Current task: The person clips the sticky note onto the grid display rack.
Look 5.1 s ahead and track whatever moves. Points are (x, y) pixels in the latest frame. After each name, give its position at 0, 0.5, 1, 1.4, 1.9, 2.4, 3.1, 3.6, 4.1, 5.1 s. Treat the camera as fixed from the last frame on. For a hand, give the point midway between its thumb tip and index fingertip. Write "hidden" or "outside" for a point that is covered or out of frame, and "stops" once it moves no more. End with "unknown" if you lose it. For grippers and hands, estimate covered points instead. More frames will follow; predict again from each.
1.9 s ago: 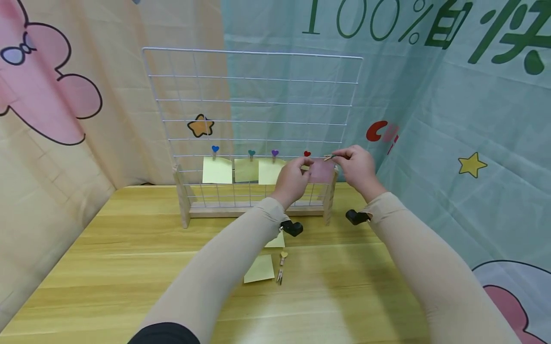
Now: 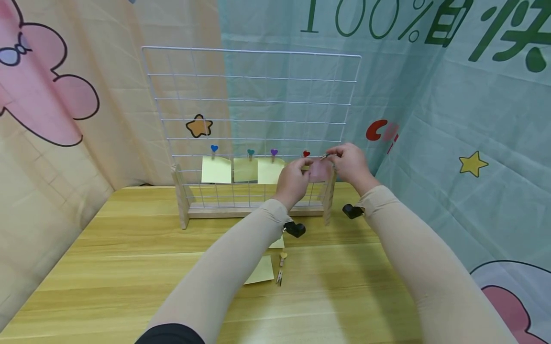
left hand: (311, 165) (311, 166) (311, 166) (311, 166) (312, 166) (310, 167) (305, 176) (289, 186) (270, 200) (253, 219)
right hand: (326, 155) (327, 155) (327, 154) (327, 154) (327, 152) (323, 152) (324, 154) (320, 159) (307, 175) (296, 197)

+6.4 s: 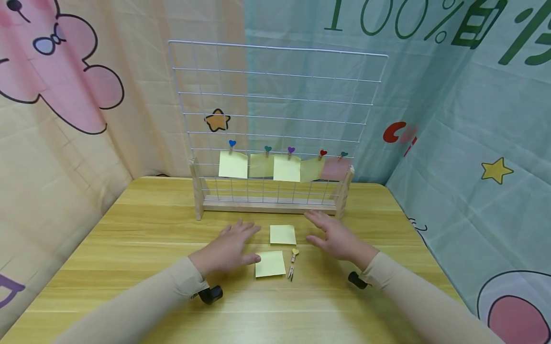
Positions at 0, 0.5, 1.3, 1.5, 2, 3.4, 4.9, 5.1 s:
left hand: (258, 244) (258, 249) (258, 261) (256, 263) (257, 266) (257, 269) (259, 258) (260, 257)
right hand: (305, 226) (303, 232) (297, 243) (296, 247) (296, 251) (292, 256) (295, 252) (296, 248)

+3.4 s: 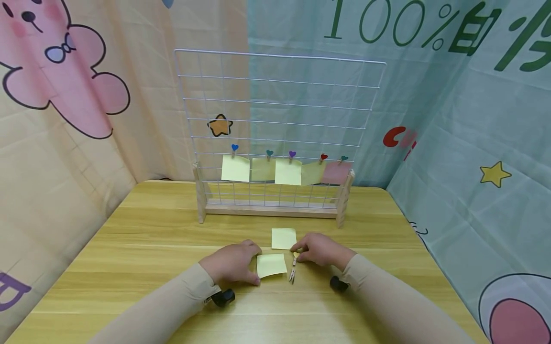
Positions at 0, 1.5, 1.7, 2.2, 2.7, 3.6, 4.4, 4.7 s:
yellow sticky note: (271, 265) (271, 268) (271, 269) (266, 264) (262, 245) (260, 229) (255, 190) (258, 175)
yellow heart clothespin: (295, 258) (294, 252) (295, 248) (297, 239) (296, 232) (294, 228) (287, 197) (284, 174)
left hand: (259, 271) (261, 260) (262, 259) (260, 250) (253, 233) (248, 218) (246, 182) (248, 168)
right hand: (293, 258) (297, 255) (298, 250) (297, 238) (297, 233) (295, 228) (289, 196) (286, 173)

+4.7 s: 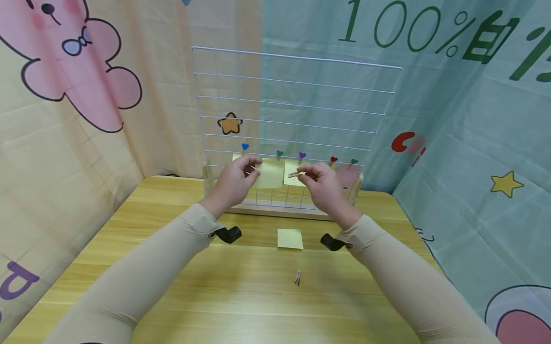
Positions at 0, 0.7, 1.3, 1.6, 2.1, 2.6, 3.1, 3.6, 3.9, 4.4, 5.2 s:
yellow sticky note: (269, 175) (273, 151) (279, 142) (279, 139) stops
yellow heart clothespin: (294, 175) (291, 143) (290, 130) (288, 125) stops
left hand: (259, 168) (262, 143) (267, 134) (267, 131) stops
right hand: (297, 175) (292, 143) (292, 127) (289, 123) (288, 119) (286, 120) (287, 119) (287, 118) (285, 115) (285, 118) (285, 120)

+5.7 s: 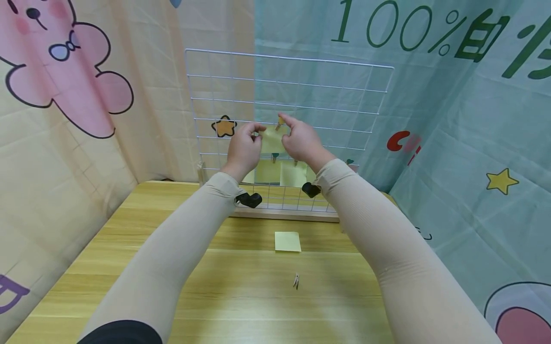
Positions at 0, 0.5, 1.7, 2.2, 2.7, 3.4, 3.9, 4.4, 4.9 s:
left hand: (262, 131) (262, 131) (261, 132) (256, 139) (259, 159) (261, 192) unknown
right hand: (279, 122) (279, 124) (278, 122) (282, 135) (293, 165) (297, 198) (296, 208) (296, 214) (297, 221)

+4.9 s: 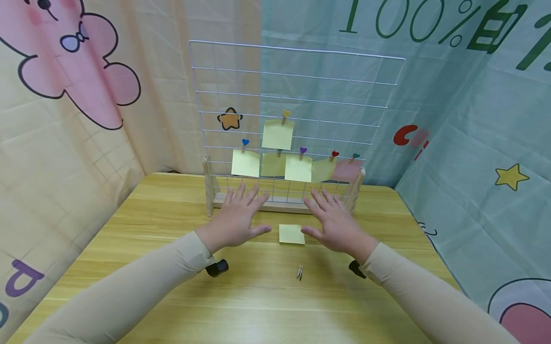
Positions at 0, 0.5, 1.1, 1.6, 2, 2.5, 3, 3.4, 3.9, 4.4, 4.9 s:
right hand: (301, 214) (302, 223) (302, 237) (300, 253) (298, 264) (297, 274) (298, 282) (306, 278) stops

